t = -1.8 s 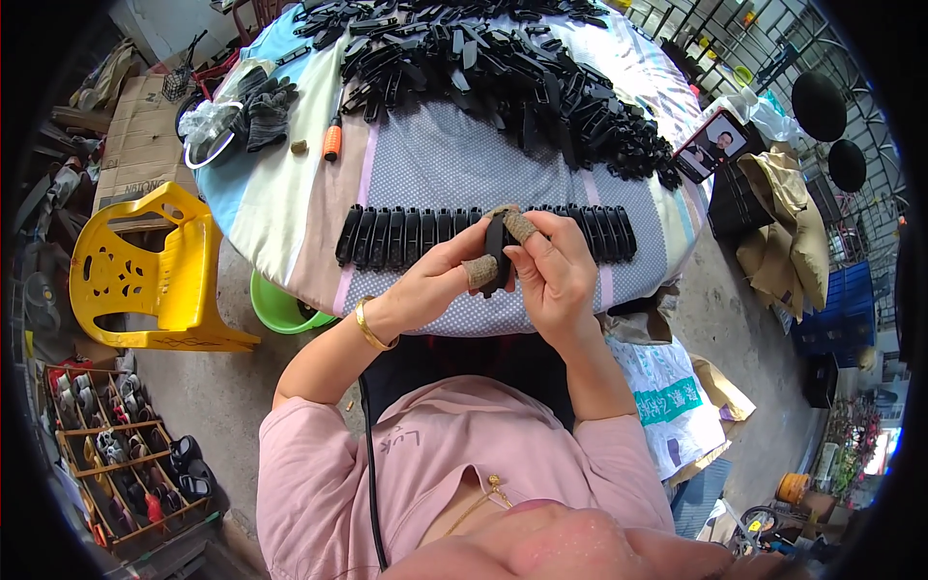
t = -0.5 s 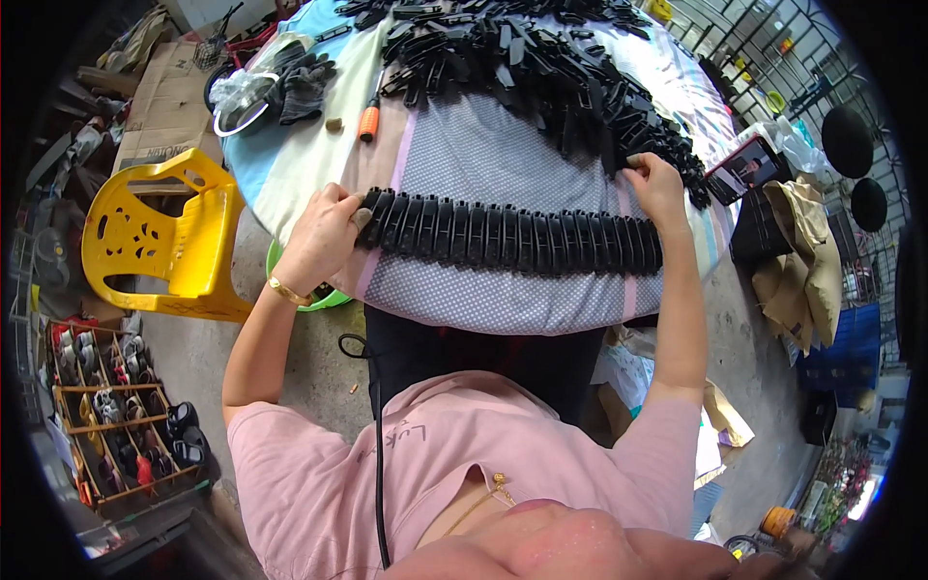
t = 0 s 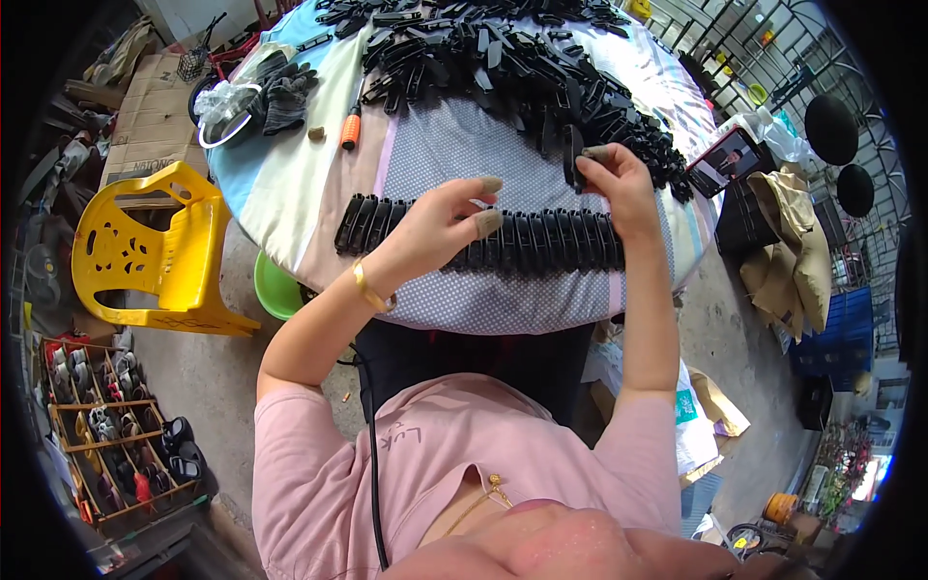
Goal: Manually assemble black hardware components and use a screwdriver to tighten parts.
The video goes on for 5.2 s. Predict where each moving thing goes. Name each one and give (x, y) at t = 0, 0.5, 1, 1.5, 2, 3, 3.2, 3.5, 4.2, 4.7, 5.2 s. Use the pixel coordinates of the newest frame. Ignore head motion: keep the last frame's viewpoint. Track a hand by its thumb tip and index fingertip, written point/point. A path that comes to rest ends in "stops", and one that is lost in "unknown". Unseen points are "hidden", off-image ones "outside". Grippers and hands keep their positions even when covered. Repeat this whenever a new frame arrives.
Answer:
black plastic latch 2: (574, 157) (510, 208) (509, 230) (498, 239) (544, 230) (647, 246) stops
black plastic latch 3: hidden hidden hidden hidden hidden (573, 134) (570, 166) (544, 201) (534, 226) (541, 211) (321, 179)
left hand: (496, 216)/(502, 189) (511, 218)/(519, 192) (516, 240)/(521, 197) (499, 230)/(511, 212) (533, 223)/(552, 202) (538, 136)/(551, 125) (538, 163)/(546, 143) (530, 195)/(531, 160) (522, 202)/(544, 181) (520, 191)/(534, 165) (321, 167)/(327, 150)
right hand: (582, 163)/(582, 162) (550, 208)/(553, 194) (529, 222)/(536, 211) (519, 247)/(516, 232) (540, 251)/(570, 218) (651, 218)/(657, 205) (638, 186)/(640, 178) (632, 179)/(635, 174) (547, 214)/(552, 201) (517, 237)/(538, 207) (622, 174)/(621, 160)

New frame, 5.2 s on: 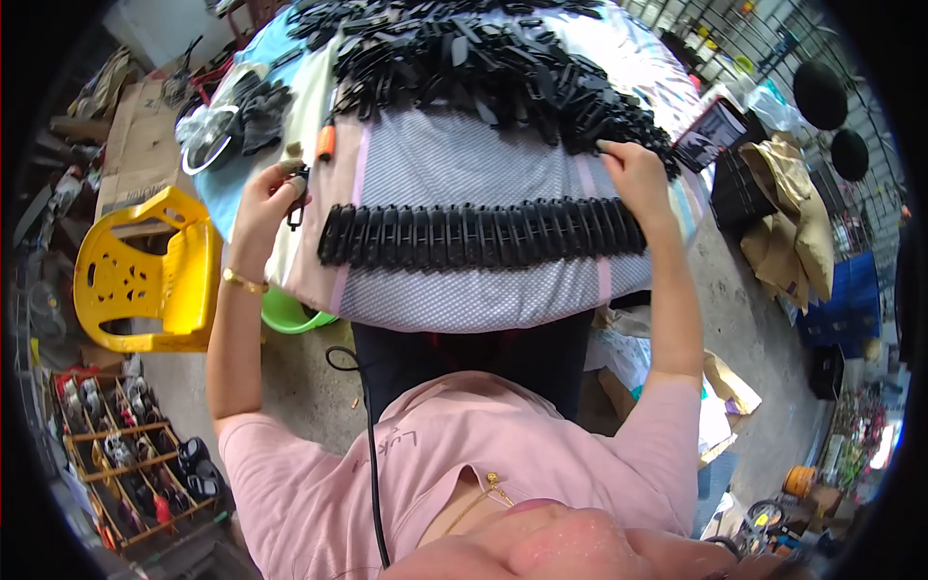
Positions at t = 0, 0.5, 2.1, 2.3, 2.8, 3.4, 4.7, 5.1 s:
black plastic latch 3: (297, 196) (319, 230) stops
black plastic latch 4: hidden hidden (481, 206) (478, 209) (485, 222) (355, 179) (306, 223) (304, 230)
black plastic latch 5: hidden hidden hidden hidden hidden hidden (505, 158) (470, 190)
left hand: (301, 182)/(305, 165) (318, 217)/(318, 207) (474, 183)/(502, 174) (468, 184)/(490, 184) (478, 198)/(499, 181) (356, 178)/(352, 145) (304, 229)/(304, 213) (400, 203)/(393, 173)
right hand: (603, 157)/(600, 144) (600, 155)/(603, 151) (517, 195)/(524, 189) (516, 199)/(523, 195) (505, 212)/(510, 199) (556, 155)/(553, 139) (528, 167)/(508, 152) (499, 198)/(469, 184)

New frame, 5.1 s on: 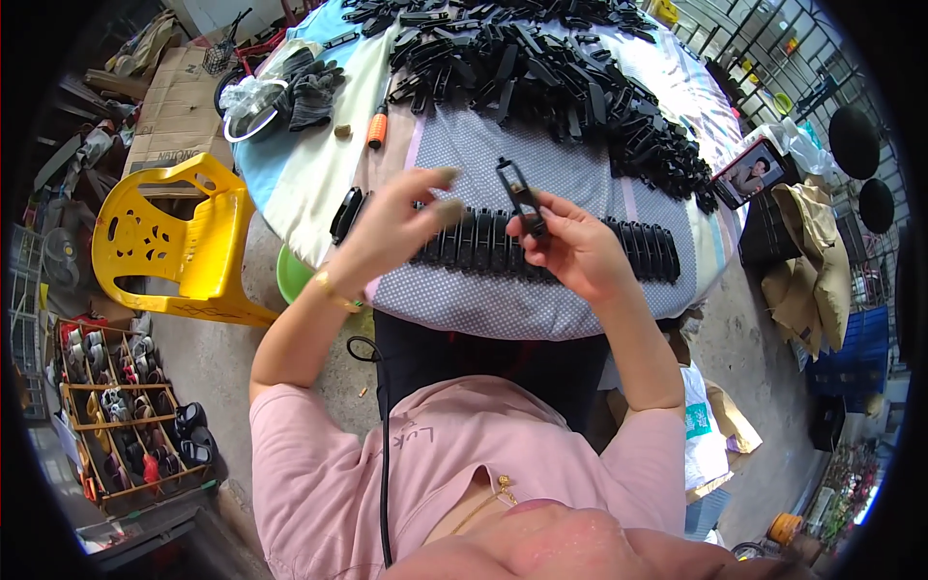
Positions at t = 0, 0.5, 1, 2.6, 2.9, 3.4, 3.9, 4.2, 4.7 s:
black plastic latch 5: (521, 199) (549, 186) (535, 194) (339, 151) (339, 201) stops
black plastic latch 6: hidden hidden hidden hidden hidden (628, 148) (596, 151) (538, 178) (544, 186)
left hand: (448, 201)/(442, 171) (556, 206)/(558, 192) (529, 172)/(556, 179) (342, 156)/(343, 129) (335, 194)/(340, 183) (402, 169)/(407, 148) (556, 180)/(557, 146) (538, 186)/(545, 170) (539, 185)/(554, 168)
right hand: (545, 210)/(517, 192) (607, 162)/(596, 158) (614, 178)/(615, 173) (641, 172)/(648, 160) (639, 148)/(631, 135) (638, 148)/(628, 133) (600, 155)/(602, 123) (633, 163)/(632, 158) (644, 184)/(648, 181)

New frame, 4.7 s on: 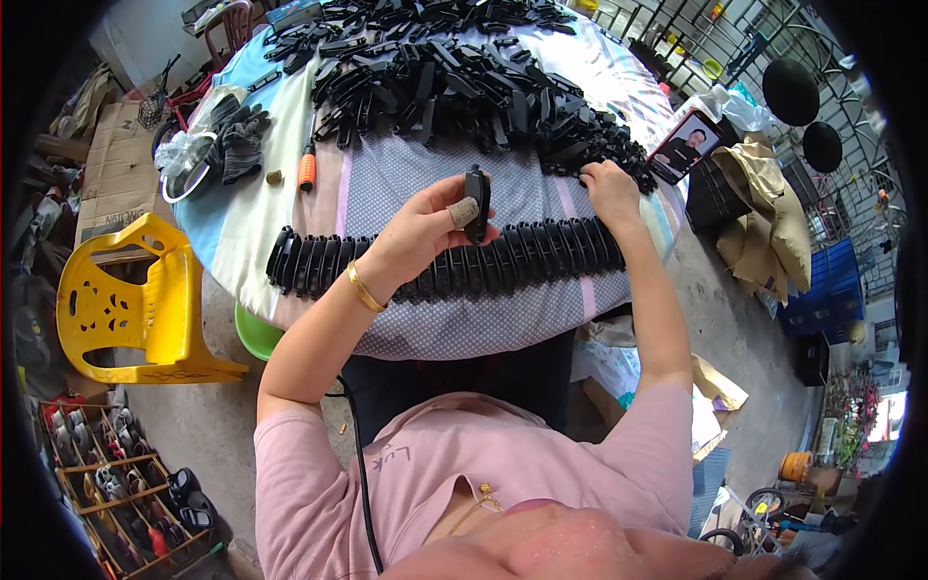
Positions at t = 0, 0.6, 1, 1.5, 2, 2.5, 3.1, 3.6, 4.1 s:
black plastic latch 6: (476, 203) (477, 193) (480, 212) (473, 200) (276, 185) (266, 255) stops
black plastic latch 7: hidden hidden hidden hidden hidden (570, 157) (471, 176) (471, 189) (468, 196)
left hand: (472, 202)/(485, 180) (458, 187)/(480, 173) (469, 202)/(488, 187) (469, 203)/(484, 180) (286, 196)/(281, 170) (261, 244)/(268, 224) (467, 169)/(480, 165) (453, 175)/(479, 169) (461, 196)/(474, 180)
right hand: (580, 177)/(584, 173) (513, 190)/(512, 177) (499, 193)/(508, 184) (487, 219)/(490, 203) (574, 154)/(573, 135) (582, 162)/(582, 149) (498, 187)/(499, 176) (540, 172)/(548, 160) (556, 160)/(544, 144)

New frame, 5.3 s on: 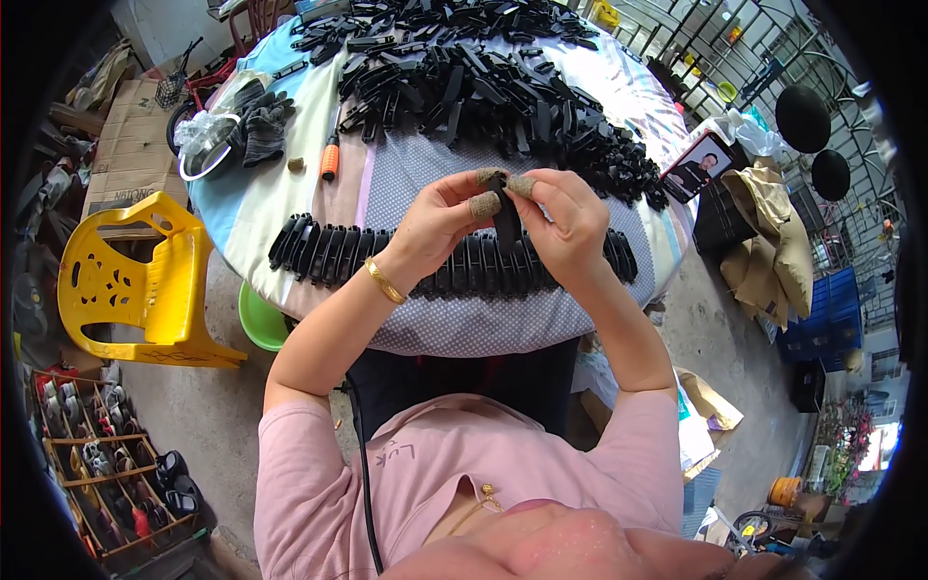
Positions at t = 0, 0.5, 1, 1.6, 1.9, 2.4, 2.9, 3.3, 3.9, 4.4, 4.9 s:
black plastic latch 7: (505, 212) (494, 214) (277, 188) (277, 220) (278, 234) stops
black plastic latch 8: hidden hidden hidden hidden hidden (490, 177) (494, 204) (482, 201) (268, 223) stops
left hand: (487, 199)/(500, 176) (482, 197)/(495, 173) (291, 190)/(292, 169) (321, 178)/(335, 162) (441, 143)/(455, 133) (477, 158)/(490, 153) (484, 193)/(499, 174) (483, 194)/(493, 189) (266, 216)/(271, 205) (362, 145)/(355, 142) (395, 135)/(401, 144)
right hand: (517, 193)/(523, 183) (509, 219)/(503, 194) (579, 193)/(573, 178) (532, 181)/(540, 179) (538, 177)/(544, 178) (526, 180)/(528, 167) (513, 196)/(518, 187) (506, 216)/(503, 200) (582, 199)/(585, 183) (575, 196)/(575, 191) (591, 204)/(587, 190)

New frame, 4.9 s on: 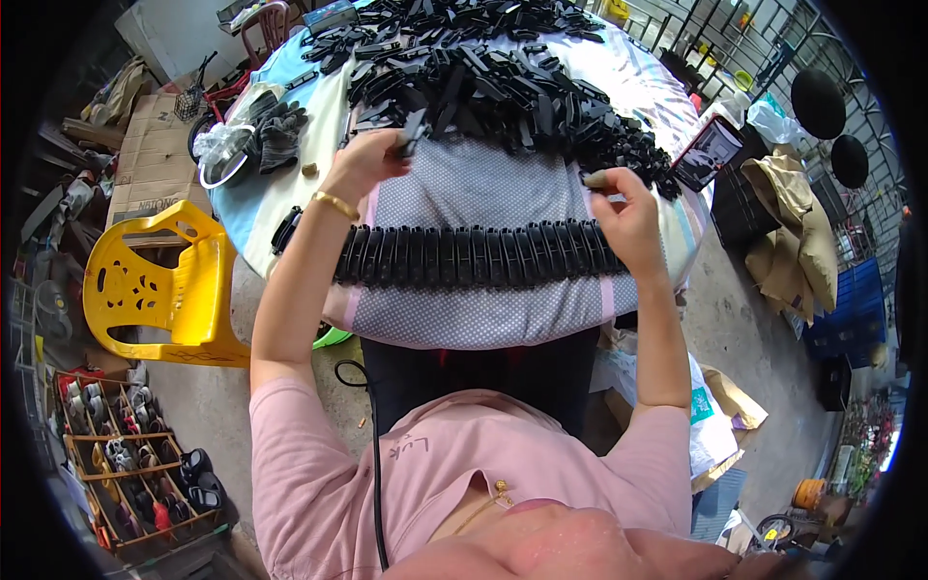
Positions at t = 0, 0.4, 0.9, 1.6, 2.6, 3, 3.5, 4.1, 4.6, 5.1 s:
black plastic latch 9: (410, 135) (506, 190) (511, 204) (504, 202) (278, 197) (280, 217) (271, 215) (277, 223) stops
orange-handled screwdriver: (339, 163) (339, 163) (339, 163) (339, 163) (339, 163) (344, 163) (420, 115) (659, 211) (643, 207) (643, 210)
left hand: (400, 138)/(406, 146) (489, 197)/(506, 166) (497, 219)/(511, 171) (490, 218)/(506, 170) (278, 204)/(278, 180) (272, 221)/(278, 210) (266, 208)/(263, 190) (686, 172)/(670, 139) (682, 179)/(678, 180) (686, 168)/(672, 178)
right hand: (592, 193)/(588, 179) (545, 173)/(543, 155) (526, 180)/(530, 175) (516, 195)/(519, 177) (433, 185)/(429, 174) (334, 161)/(352, 148) (419, 100)/(406, 102) (697, 162)/(674, 178) (650, 170)/(637, 175) (651, 173)/(645, 173)

